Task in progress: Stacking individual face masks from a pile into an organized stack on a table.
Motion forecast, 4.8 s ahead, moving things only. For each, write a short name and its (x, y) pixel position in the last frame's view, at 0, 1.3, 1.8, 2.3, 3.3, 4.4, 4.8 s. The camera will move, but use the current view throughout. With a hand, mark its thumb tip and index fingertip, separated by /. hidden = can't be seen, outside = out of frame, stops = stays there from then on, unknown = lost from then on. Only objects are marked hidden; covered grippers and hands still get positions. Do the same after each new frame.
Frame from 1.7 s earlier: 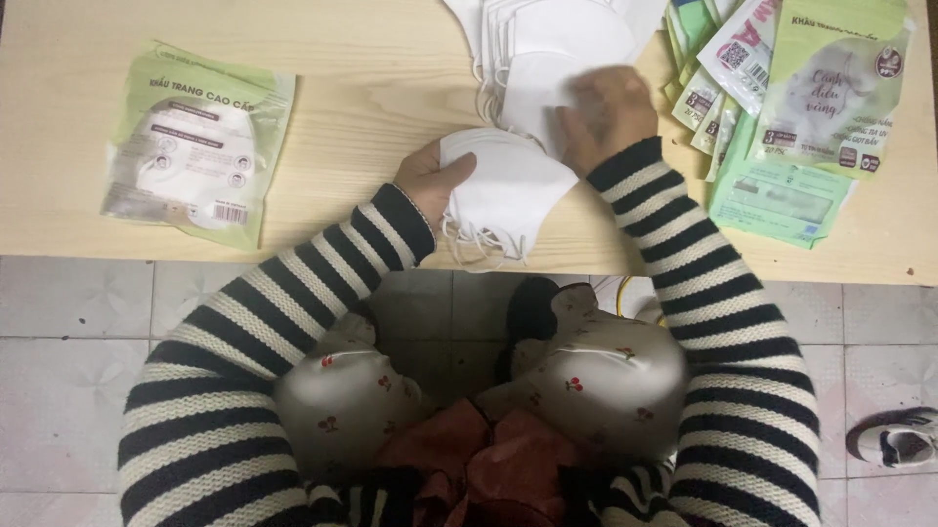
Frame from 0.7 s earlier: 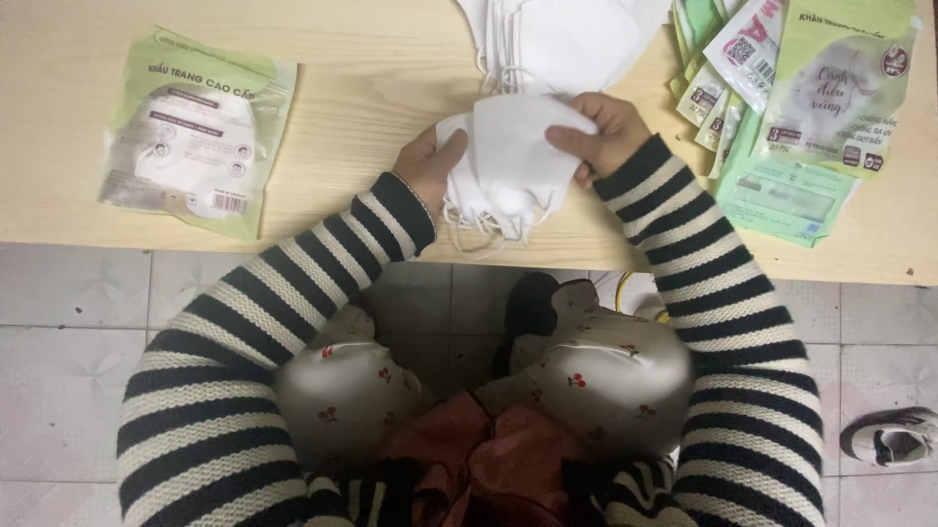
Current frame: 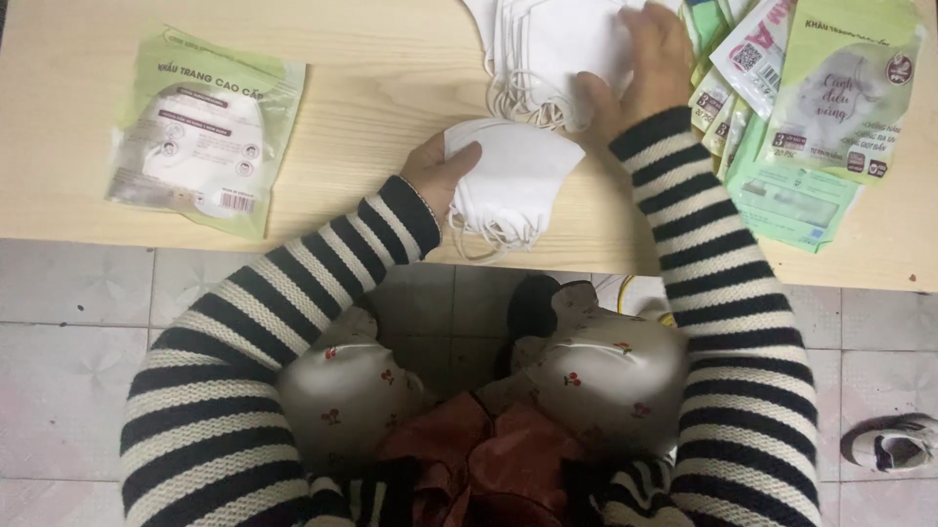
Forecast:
white face mask: (572, 47) (569, 66) (530, 167) (513, 178) (507, 177) hidden hidden
white face mask: hidden hidden (570, 53) (570, 53) (583, 56) (513, 175) (512, 174)
left hand: (478, 146)/(486, 130) (481, 149)/(490, 135) (463, 124)/(462, 125) (477, 156)/(457, 91) (472, 156)/(487, 150) (479, 142)/(484, 142) (474, 139)/(483, 146)
right hand: (585, 70)/(620, 20) (608, 55)/(615, 52) (549, 140)/(560, 140) (576, 98)/(578, 85) (643, 42)/(645, 45) (588, 89)/(596, 68) (585, 88)/(605, 101)

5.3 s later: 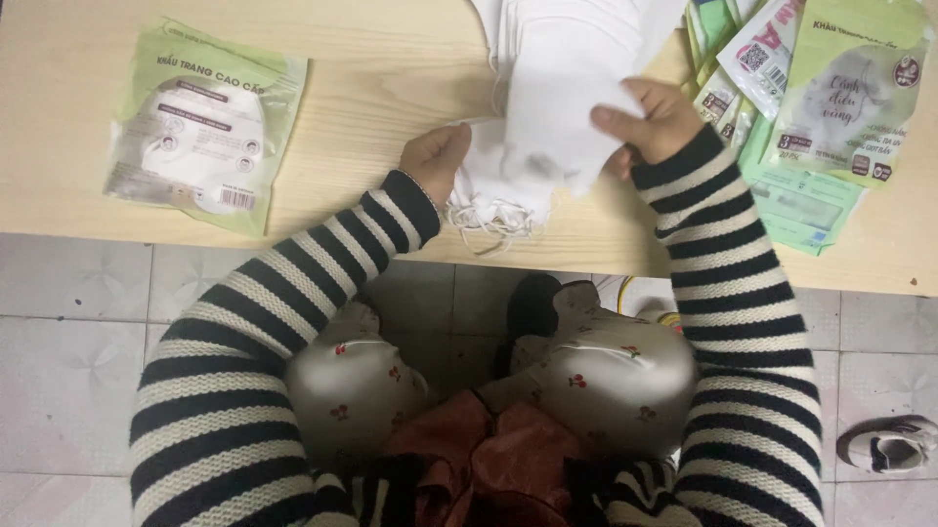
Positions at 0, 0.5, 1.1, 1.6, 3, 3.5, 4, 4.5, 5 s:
stack of white face masks: (491, 183) (505, 178) (510, 176) (511, 177) (512, 180) (511, 179) (503, 192) (510, 185) (499, 190)
white face mask: (564, 124) (514, 166) (516, 171) (517, 172) hidden hidden hidden hidden hidden
white face mask: hidden (561, 66) (561, 66) (566, 74) (519, 176) (518, 175) hidden hidden hidden
white face mask: hidden hidden hidden hidden (559, 53) (567, 64) (544, 138) (523, 173) (554, 142)
left hand: (467, 127)/(442, 162) (483, 135)/(480, 135) (478, 137)/(487, 147) (477, 138)/(486, 153) (478, 152)/(484, 116) (479, 158)/(494, 154) (477, 130)/(490, 133) (478, 133)/(478, 132) (471, 142)/(488, 127)
right hand: (591, 114)/(586, 118) (537, 160)/(547, 161) (573, 89)/(600, 44) (583, 80)/(604, 80) (572, 92)/(609, 15) (613, 59)/(613, 55) (577, 118)/(579, 94) (547, 152)/(557, 119) (595, 113)/(603, 106)

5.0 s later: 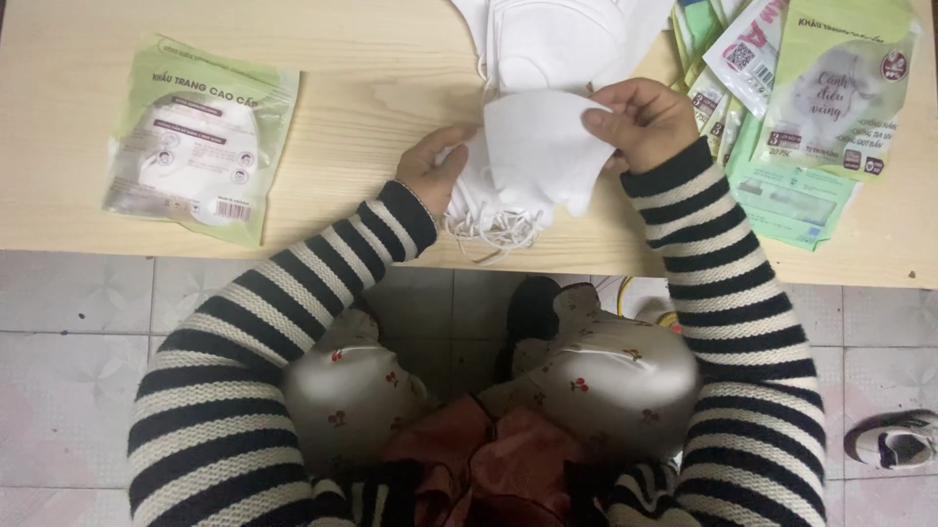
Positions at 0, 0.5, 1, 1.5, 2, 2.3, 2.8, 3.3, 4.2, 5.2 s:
stack of white face masks: (491, 195) (502, 185) (506, 185) (508, 182) (509, 182) (509, 181) (509, 181) (501, 197) (505, 187) (510, 182)
white face mask: (542, 146) (511, 175) (515, 181) (517, 178) (518, 177) (518, 177) (518, 176) hidden hidden hidden
white face mask: (548, 50) (548, 50) (548, 50) (548, 50) (536, 62) (534, 62) (533, 67) (528, 150) (512, 176) (516, 175)
white face mask: hidden hidden hidden hidden hidden hidden hidden (548, 49) (548, 49) (566, 57)
left hand: (461, 148)/(478, 133) (474, 144)/(482, 142) (476, 151)/(478, 153) (477, 149)/(466, 173) (477, 148)/(478, 165) (478, 149)/(476, 166) (474, 148)/(478, 165) (464, 140)/(443, 176) (478, 153)/(486, 144) (480, 165)/(489, 159)
right hand: (582, 117)/(589, 109) (539, 147)/(547, 143) (579, 82)/(587, 68) (575, 78)/(602, 36) (587, 65)/(587, 52) (585, 76)/(584, 44) (577, 82)/(571, 61) (565, 123)/(567, 128) (558, 106)/(562, 112) (606, 49)/(607, 55)

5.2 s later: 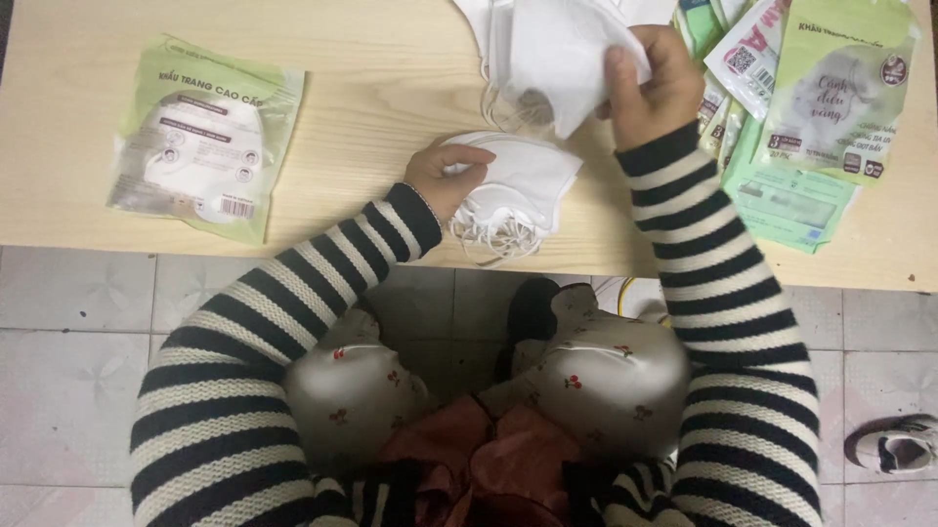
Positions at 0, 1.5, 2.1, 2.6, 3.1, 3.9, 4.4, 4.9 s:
stack of white face masks: (511, 184) (520, 173) (535, 96) (511, 66) stops
white face mask: (569, 62) (528, 161) (536, 80) (529, 78) (521, 76) (521, 76) (516, 88) (497, 151)
white face mask: hidden (559, 39) (648, 35) (552, 111) (505, 146) (498, 175) (496, 178) hidden
left hand: (482, 167)/(492, 162) (488, 150)/(495, 146) (518, 60)/(523, 55) (485, 75)/(508, 60) (465, 113)/(479, 95) (455, 138)/(475, 134) stops
right hand: (608, 54)/(609, 60) (611, 45)/(607, 35) (700, 29)/(700, 30) (596, 97)/(592, 106) (532, 122)/(533, 120) (551, 100)/(574, 54) (567, 80)/(572, 83) (539, 107)/(544, 110)

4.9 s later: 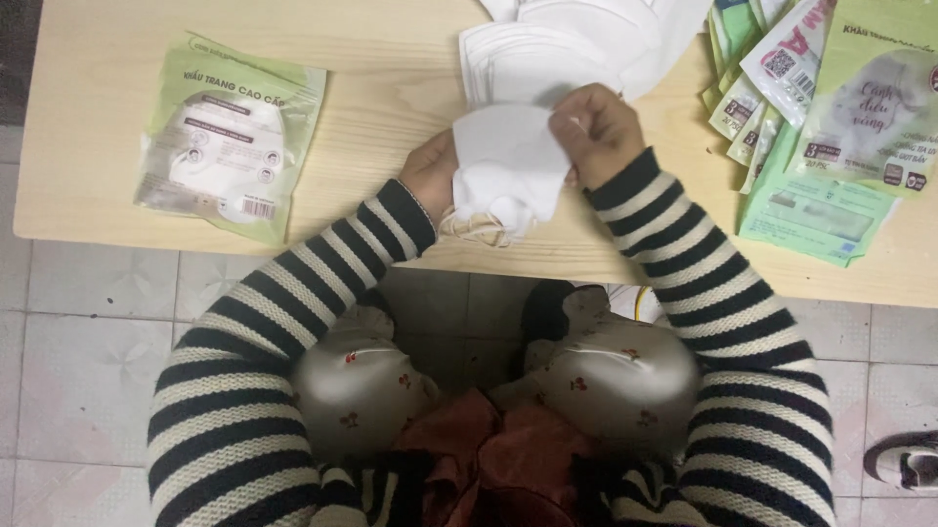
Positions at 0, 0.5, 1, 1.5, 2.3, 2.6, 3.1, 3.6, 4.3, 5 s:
stack of white face masks: (525, 70) (525, 70) (518, 78) (574, 42) hidden hidden hidden hidden hidden hidden
white face mask: hidden hidden hidden hidden (573, 67) (573, 67) (580, 69) (605, 36) (510, 166) (499, 174)
right hand: (555, 114)/(560, 117) (539, 134)/(540, 130) (533, 108)/(563, 34) (599, 24)/(637, 0) (607, 61)/(623, 22) (609, 69)/(621, 36) (622, 64)/(629, 60) (658, 18)/(663, 22) (530, 135)/(532, 125) (512, 146)/(514, 134)

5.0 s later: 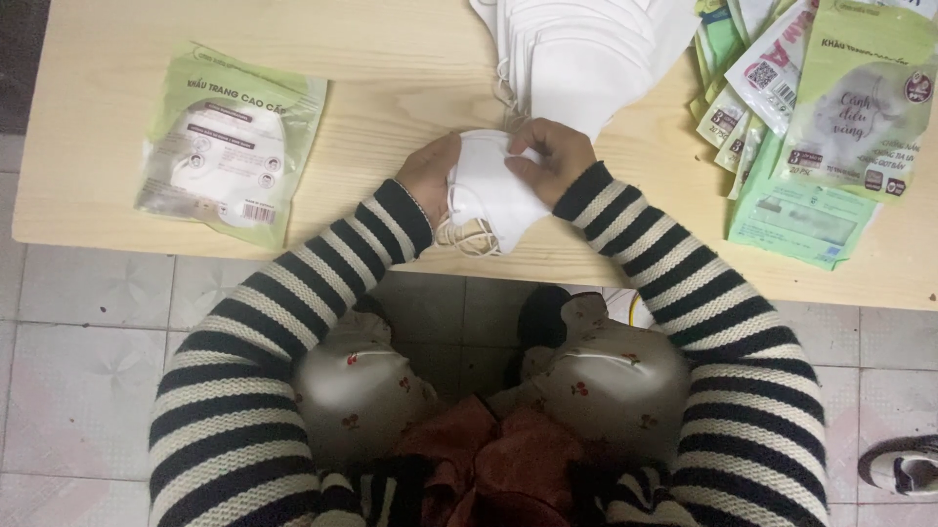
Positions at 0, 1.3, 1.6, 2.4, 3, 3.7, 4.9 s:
white face mask: (495, 183) (500, 187) (502, 186) (480, 197) hidden hidden hidden
white face mask: (583, 81) (583, 81) (583, 81) (546, 140) (509, 187) stops
white face mask: hidden hidden hidden (584, 66) (584, 66) (584, 66) (577, 89)
left hand: (462, 134)/(476, 135) (474, 148)/(481, 139) (472, 150)/(484, 137) (465, 144)/(481, 134) (479, 155)/(482, 138) stops
right hand: (508, 156)/(509, 144) (537, 121)/(537, 128) (569, 115)/(600, 54) (570, 103)/(575, 104) (540, 124)/(547, 107) (563, 111)/(601, 38) (590, 79)/(609, 75)

